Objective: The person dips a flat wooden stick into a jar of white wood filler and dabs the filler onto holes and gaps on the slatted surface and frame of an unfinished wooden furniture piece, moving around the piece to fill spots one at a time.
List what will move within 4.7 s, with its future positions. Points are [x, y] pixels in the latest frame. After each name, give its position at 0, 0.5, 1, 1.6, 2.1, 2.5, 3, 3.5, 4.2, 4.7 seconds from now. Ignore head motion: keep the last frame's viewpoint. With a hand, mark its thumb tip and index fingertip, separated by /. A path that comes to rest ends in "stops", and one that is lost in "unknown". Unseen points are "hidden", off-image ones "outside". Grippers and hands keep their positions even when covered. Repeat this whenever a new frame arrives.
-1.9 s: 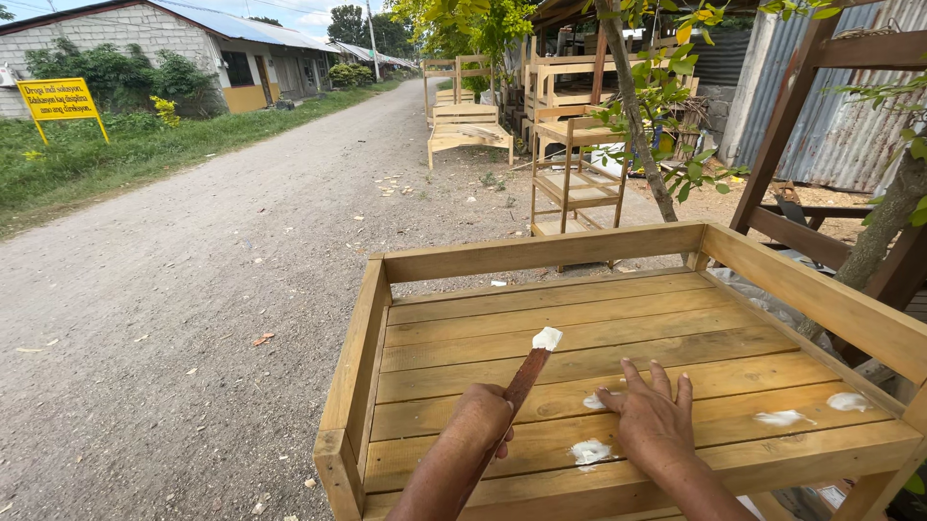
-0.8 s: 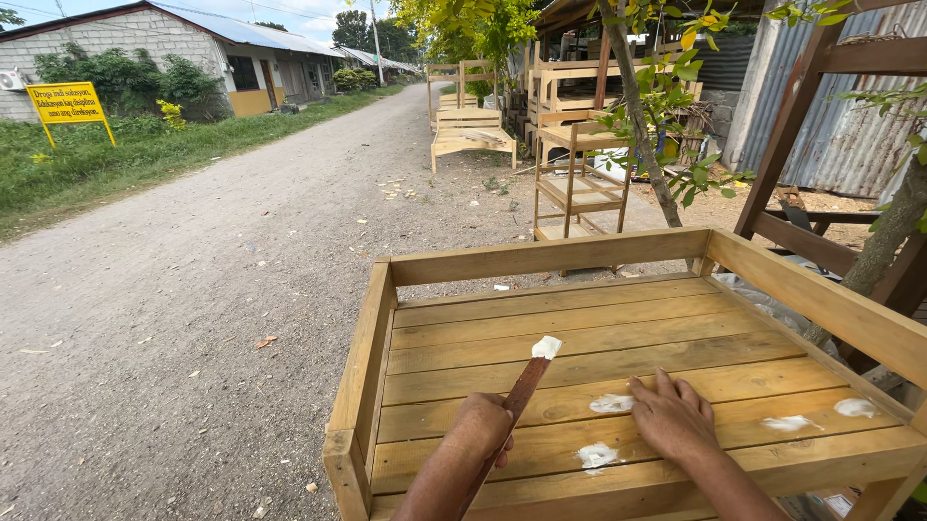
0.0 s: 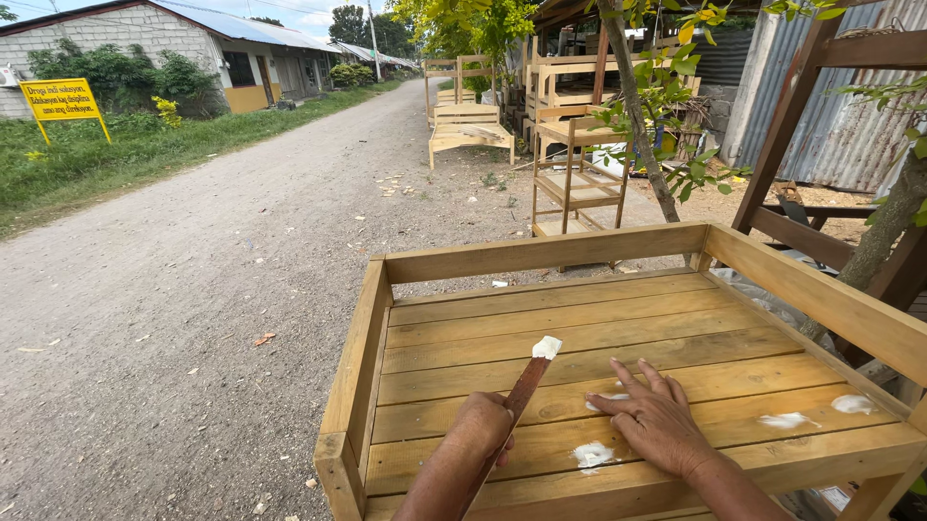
flat brown wooden stick with white filler tip: [514, 407] [498, 413] [497, 411] [503, 423] [499, 423] [500, 422] [498, 420] [506, 415] [509, 426] [519, 433]
left hand: [504, 416]/[515, 413] [490, 419]/[499, 417] [491, 416]/[502, 418] [497, 429]/[503, 426] [496, 429]/[500, 429] [495, 429]/[500, 428] [493, 428]/[501, 426] [500, 417]/[512, 428] [503, 430]/[522, 431] [505, 439]/[520, 451]
right hand: [618, 417]/[590, 400] [585, 420]/[555, 412] [557, 423]/[551, 421] [578, 392]/[548, 367] [591, 417]/[561, 415] [596, 417]/[567, 412] [595, 419]/[570, 415] [578, 383]/[559, 358] [610, 366]/[570, 365] [650, 315]/[590, 352]

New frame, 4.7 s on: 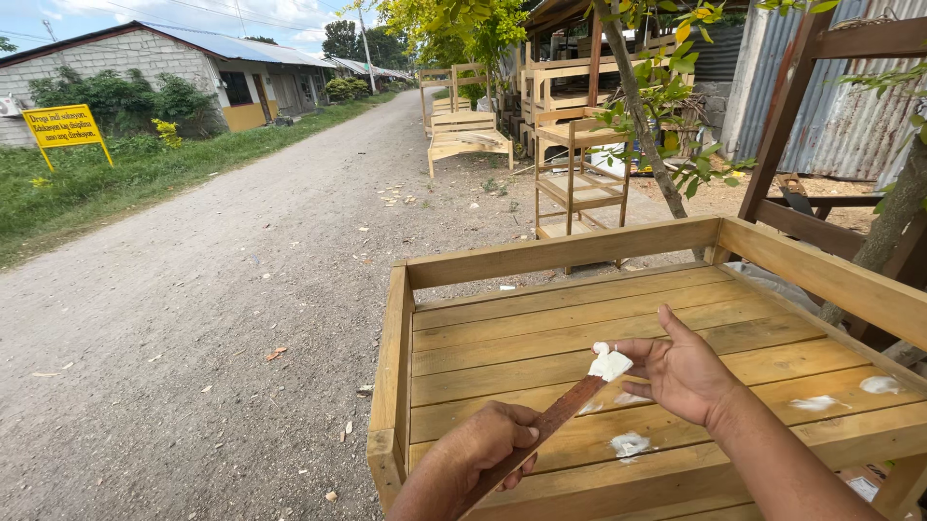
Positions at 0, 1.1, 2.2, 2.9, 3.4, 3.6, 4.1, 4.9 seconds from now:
flat brown wooden stick with white filler tip: [545, 424] [571, 402] [568, 384] [557, 384] [558, 383] [557, 383] [563, 383] [565, 378]
left hand: [531, 431]/[546, 442] [565, 406]/[569, 423] [560, 385]/[573, 393] [549, 386]/[563, 395] [550, 384]/[564, 394] [548, 387]/[560, 399] [556, 384]/[570, 391] [559, 380]/[572, 388]
right hand: [665, 305]/[609, 343] [630, 373]/[615, 326] [696, 325]/[688, 317] [680, 329]/[691, 317] [701, 322]/[676, 339] [697, 329]/[678, 335] [681, 331]/[666, 330] [700, 331]/[678, 336]

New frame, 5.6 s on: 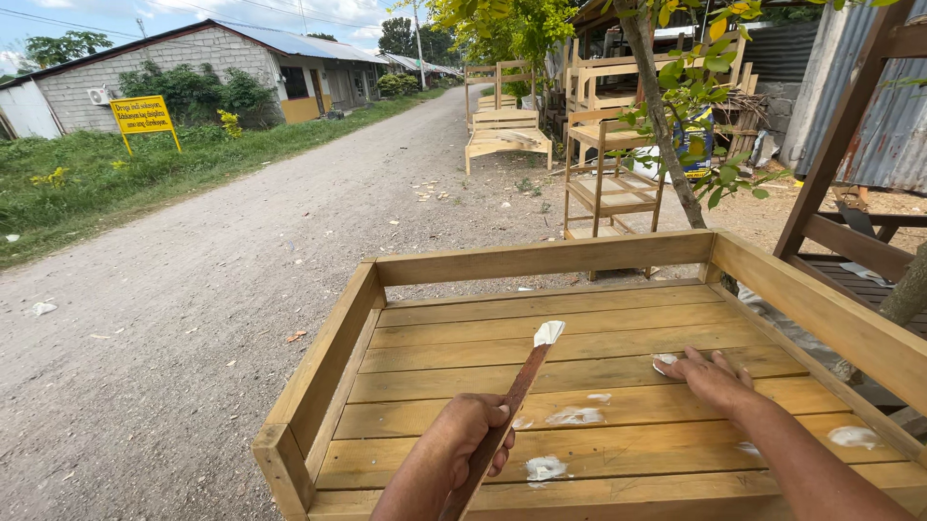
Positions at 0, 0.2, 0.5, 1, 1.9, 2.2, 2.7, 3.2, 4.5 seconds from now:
flat brown wooden stick with white filler tip: [510, 405] [509, 410] [516, 406] [595, 417] [720, 413] [735, 399] [760, 411] [759, 416] [761, 420]
left hand: [501, 407]/[516, 419] [502, 413]/[515, 425] [511, 406]/[520, 422] [588, 418]/[602, 431] [717, 412]/[738, 430] [732, 400]/[756, 413] [756, 413]/[774, 438] [755, 423]/[771, 444] [748, 420]/[768, 432]
right hand: [665, 357]/[649, 359] [663, 356]/[644, 366] [669, 350]/[648, 346] [788, 402]/[775, 370] outside outside outside outside outside

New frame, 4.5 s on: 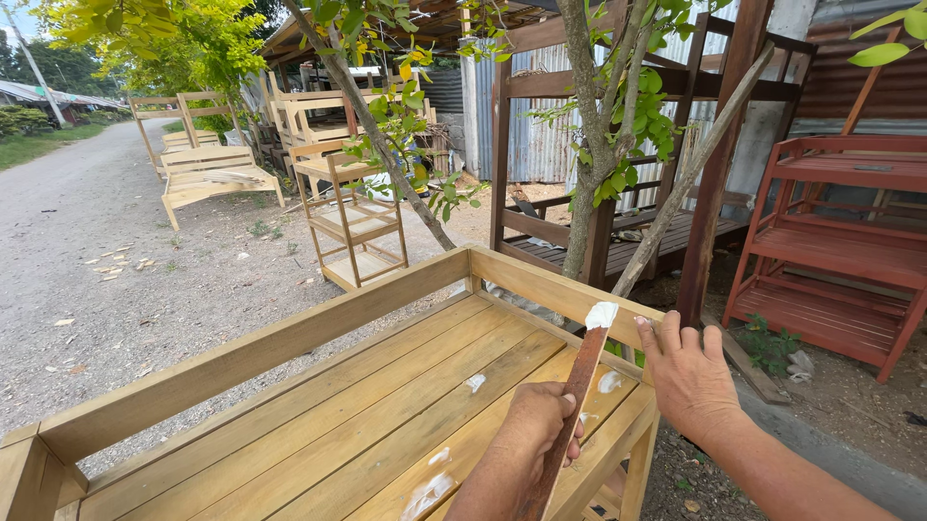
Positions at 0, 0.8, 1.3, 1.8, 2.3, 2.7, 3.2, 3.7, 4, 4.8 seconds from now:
flat brown wooden stick with white filler tip: [574, 394] [571, 396] [574, 395] [578, 397] [577, 400] [575, 401] [573, 405] [575, 409] [581, 411] [575, 405]
right hand: [668, 365]/[645, 315] [662, 363]/[645, 307] [681, 364]/[652, 311] [676, 365]/[636, 324] [664, 386]/[649, 334] [664, 386]/[635, 340] [663, 375]/[631, 334] [661, 371]/[627, 325] [674, 390]/[640, 340] [670, 401]/[643, 339]

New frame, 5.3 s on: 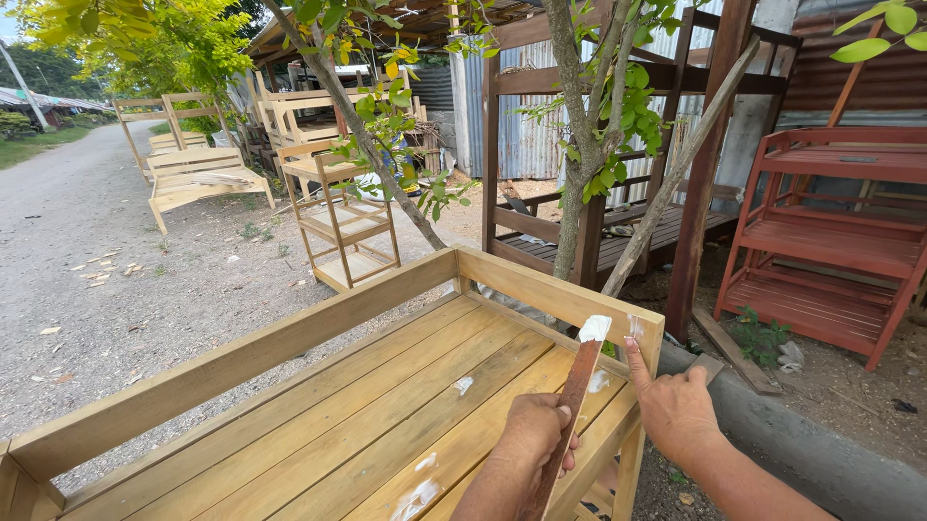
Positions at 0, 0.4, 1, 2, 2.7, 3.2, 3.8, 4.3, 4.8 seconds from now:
right hand: [657, 401]/[634, 339] [666, 405]/[636, 342] [661, 396]/[640, 334] [676, 375]/[630, 317] [670, 406]/[647, 344] [637, 381]/[619, 328] [652, 390]/[642, 338] [673, 418]/[644, 339] [665, 409]/[621, 346]

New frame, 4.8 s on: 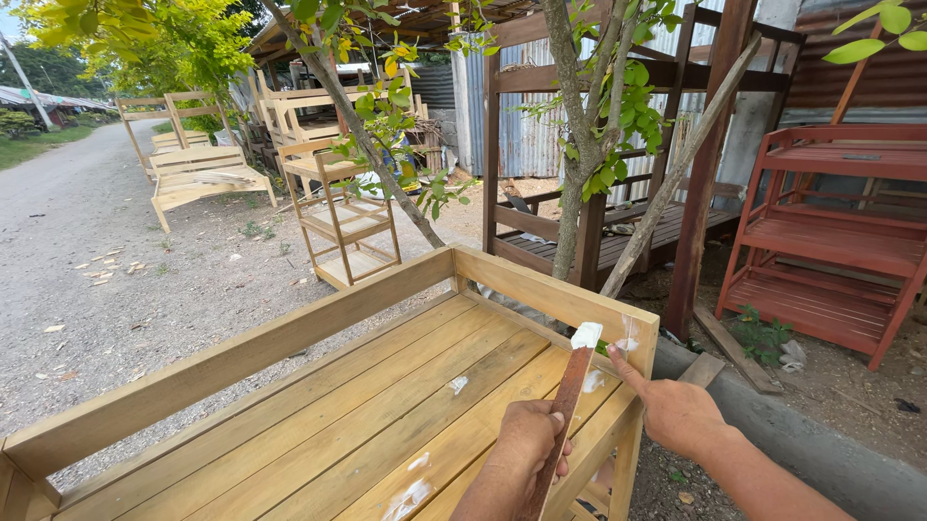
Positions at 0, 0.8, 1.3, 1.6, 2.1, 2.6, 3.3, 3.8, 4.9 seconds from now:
flat brown wooden stick with white filler tip: [562, 411] [563, 408] [558, 407] [558, 409] [554, 408] [551, 410] [542, 407] [549, 408] [558, 415]
right hand: [658, 408]/[615, 344] [662, 402]/[618, 358] [654, 409]/[612, 354] [657, 409]/[625, 346] [656, 414]/[628, 348] [652, 414]/[629, 349] [644, 401]/[612, 339] [660, 403]/[623, 343] [685, 425]/[619, 364]

